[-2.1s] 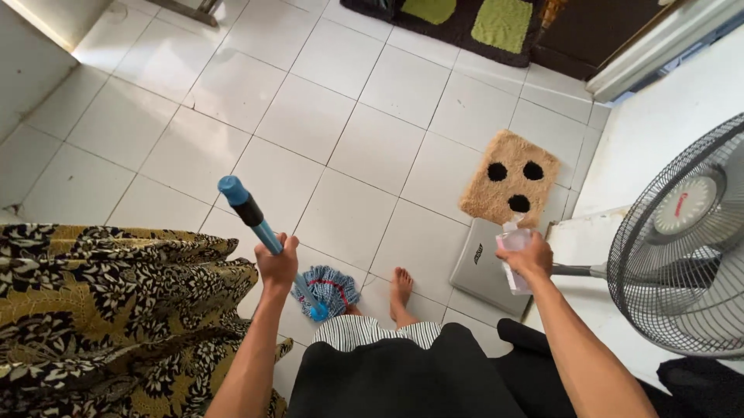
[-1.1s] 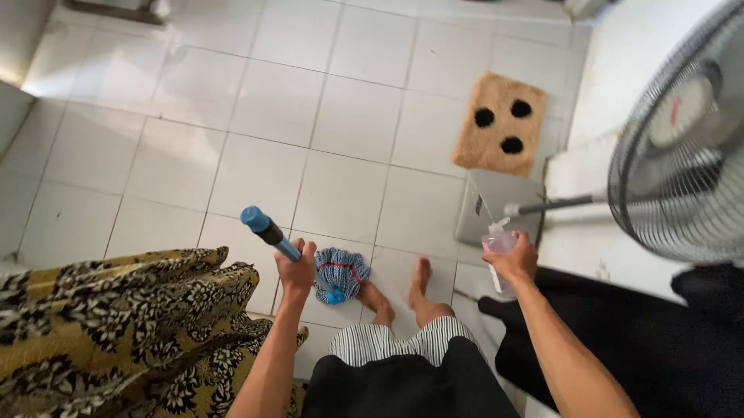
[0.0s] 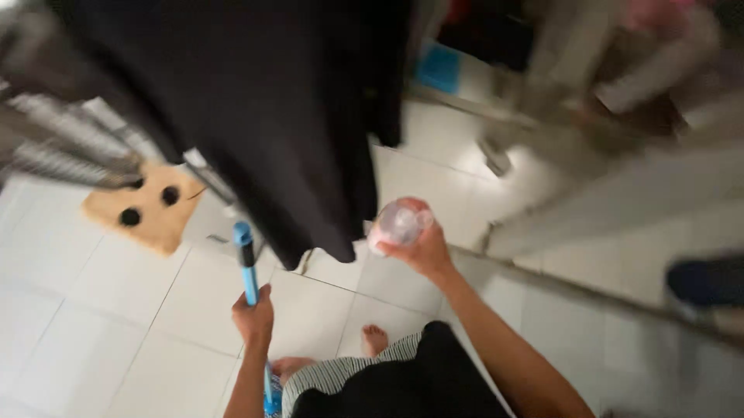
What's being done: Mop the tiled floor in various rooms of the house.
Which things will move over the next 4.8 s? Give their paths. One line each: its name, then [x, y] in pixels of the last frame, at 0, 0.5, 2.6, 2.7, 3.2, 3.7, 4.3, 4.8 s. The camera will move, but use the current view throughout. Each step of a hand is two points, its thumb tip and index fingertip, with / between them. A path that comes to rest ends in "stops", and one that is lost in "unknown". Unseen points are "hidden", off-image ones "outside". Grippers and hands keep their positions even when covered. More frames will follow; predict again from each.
blue-handled string mop: [256, 316] [359, 308] [427, 282] [401, 302] [257, 382] outside outside [18, 392]
clear plastic squeeze bottle: [398, 228] [682, 372] hidden hidden hidden hidden hidden hidden
left hand: [265, 287]/[263, 299] [384, 268]/[372, 281] [436, 274]/[427, 269] [422, 272]/[408, 268] [218, 305]/[227, 330] outside outside/[4, 370] outside
right hand: [379, 246]/[399, 204] [650, 364]/[717, 354] outside outside [488, 301]/[483, 279] [32, 139]/[13, 77] outside outside

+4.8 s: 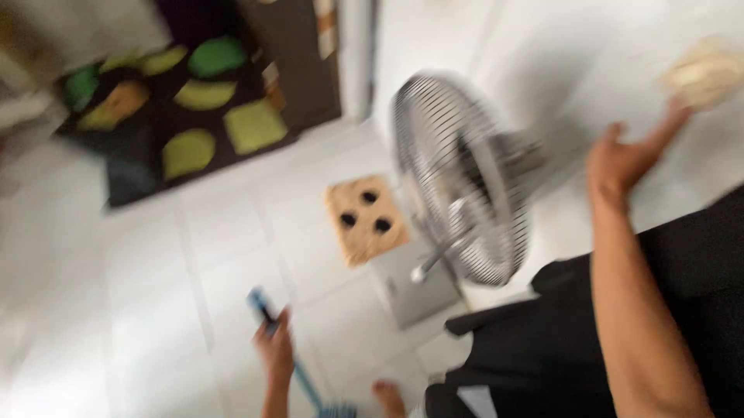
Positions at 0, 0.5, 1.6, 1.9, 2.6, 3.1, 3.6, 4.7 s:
blue-handled string mop: [291, 360] outside [267, 410] [295, 335] [201, 196] [165, 109] [222, 113] [201, 96]
left hand: [285, 312]/[286, 326] outside/[307, 411] [285, 341]/[263, 325] [313, 303]/[278, 281] [224, 174]/[209, 153] [191, 78]/[195, 82] [248, 107]/[251, 118] [232, 86]/[235, 93]
right hand: [618, 131]/[675, 103] outside/[277, 382] [232, 401]/[203, 328] [254, 309]/[239, 275] [157, 106]/[157, 85] [114, 4]/[142, 26] [211, 61]/[226, 65] [187, 31]/[201, 31]

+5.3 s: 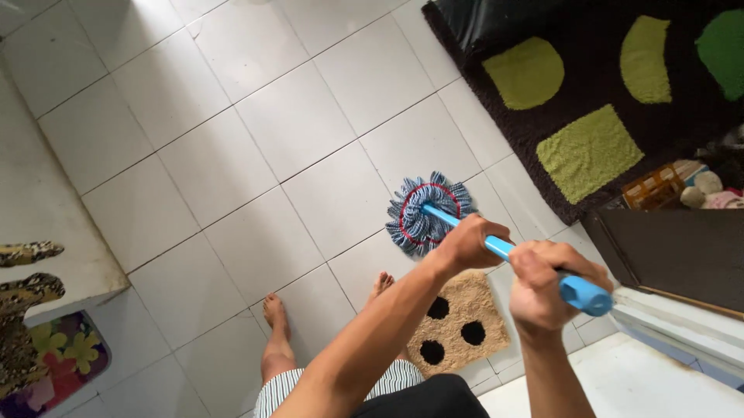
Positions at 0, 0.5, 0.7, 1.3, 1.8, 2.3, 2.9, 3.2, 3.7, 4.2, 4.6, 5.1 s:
blue-handled string mop: [471, 232] [337, 215] [320, 230] [444, 271] [267, 274] [389, 285] [404, 309] [234, 280] [119, 301] [218, 403] [186, 416] [139, 372]
left hand: [501, 251]/[499, 249] [378, 223]/[364, 230] [369, 229]/[355, 237] [490, 294]/[473, 294] [329, 281]/[314, 286] [443, 297]/[429, 302] [446, 336]/[438, 332] [287, 290]/[279, 291] [191, 310]/[179, 312] outside outside [197, 376]/[192, 375]
right hand: [536, 251]/[531, 267] [390, 253]/[398, 268] [383, 267]/[396, 283] [501, 361]/[509, 389] [319, 323]/[317, 338] [482, 369]/[480, 396] outside [270, 352]/[267, 365] [122, 373]/[118, 388] outside outside outside

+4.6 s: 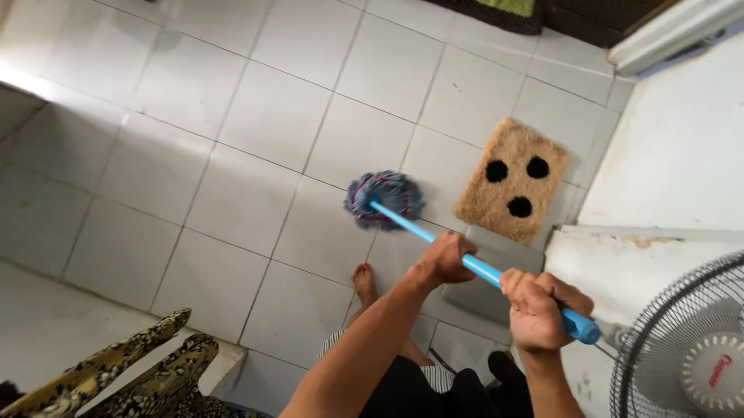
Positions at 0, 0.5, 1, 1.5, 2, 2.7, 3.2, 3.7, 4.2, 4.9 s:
blue-handled string mop: [436, 240] [362, 270] [487, 247] [426, 274] [445, 300] [491, 355] [320, 400] [316, 410] [435, 397] [290, 410]
left hand: [473, 267]/[461, 264] [395, 271]/[392, 273] [522, 280]/[511, 277] [453, 300]/[449, 297] [480, 306]/[467, 308] [520, 376]/[505, 371] [368, 390]/[353, 396] [365, 386]/[355, 391] [466, 407]/[454, 401] [338, 387]/[332, 391]
right hand: [529, 290]/[540, 312] [455, 278]/[463, 298] [582, 332]/[590, 359] [537, 334]/[539, 353] [553, 369]/[559, 387] outside outside outside outside outside

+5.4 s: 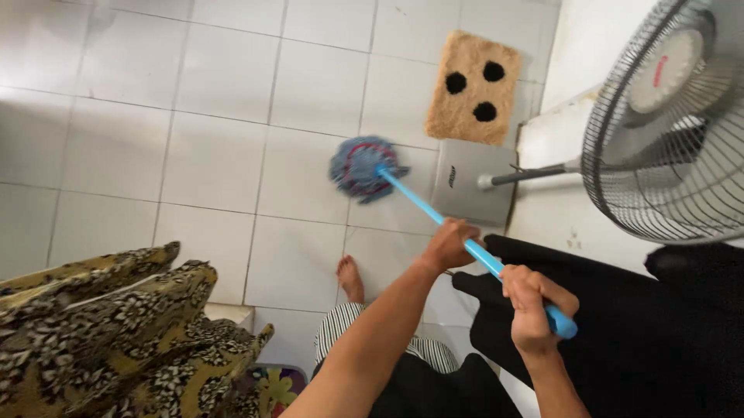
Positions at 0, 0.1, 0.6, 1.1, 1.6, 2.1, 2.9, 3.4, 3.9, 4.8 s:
blue-handled string mop: [441, 221] [470, 226] [407, 263] [406, 268] [482, 266] [362, 295] [499, 280] [494, 258] [479, 291] [491, 344]
left hand: [480, 243]/[468, 246] [502, 255]/[489, 256] [440, 281]/[432, 280] [436, 275]/[429, 276] [506, 296]/[497, 291] [395, 300]/[389, 302] [526, 321]/[514, 317] [516, 290]/[509, 286] [517, 314]/[504, 315] [529, 359]/[516, 356]
right hand: [519, 280]/[524, 304] [532, 292]/[536, 314] [505, 301]/[511, 319] [506, 300]/[508, 317] [572, 346]/[579, 368] [460, 312]/[468, 333] [606, 372]/[609, 398] [603, 337]/[597, 356] [588, 351]/[590, 359] [618, 415]/outside

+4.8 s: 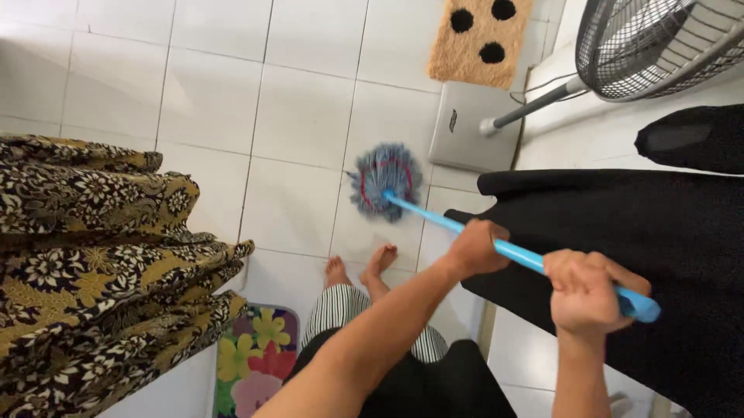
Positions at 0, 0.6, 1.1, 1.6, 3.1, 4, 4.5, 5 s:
blue-handled string mop: [463, 229] [418, 240] [300, 282] [333, 276] [412, 295] [427, 284] [435, 298] [532, 321]
left hand: [507, 257]/[494, 254] [461, 263]/[453, 262] [357, 283]/[343, 286] [377, 283]/[371, 284] [443, 316]/[438, 315] [446, 310]/[434, 304] [461, 316]/[454, 314] [532, 349]/[521, 338]
right hand: [586, 267]/[588, 295] [503, 307]/[510, 333] [357, 342]/[357, 354] [413, 326]/[407, 338] [506, 389]/[504, 411] [481, 392]/[478, 403] [528, 390]/[517, 409] [551, 408]/[549, 417]

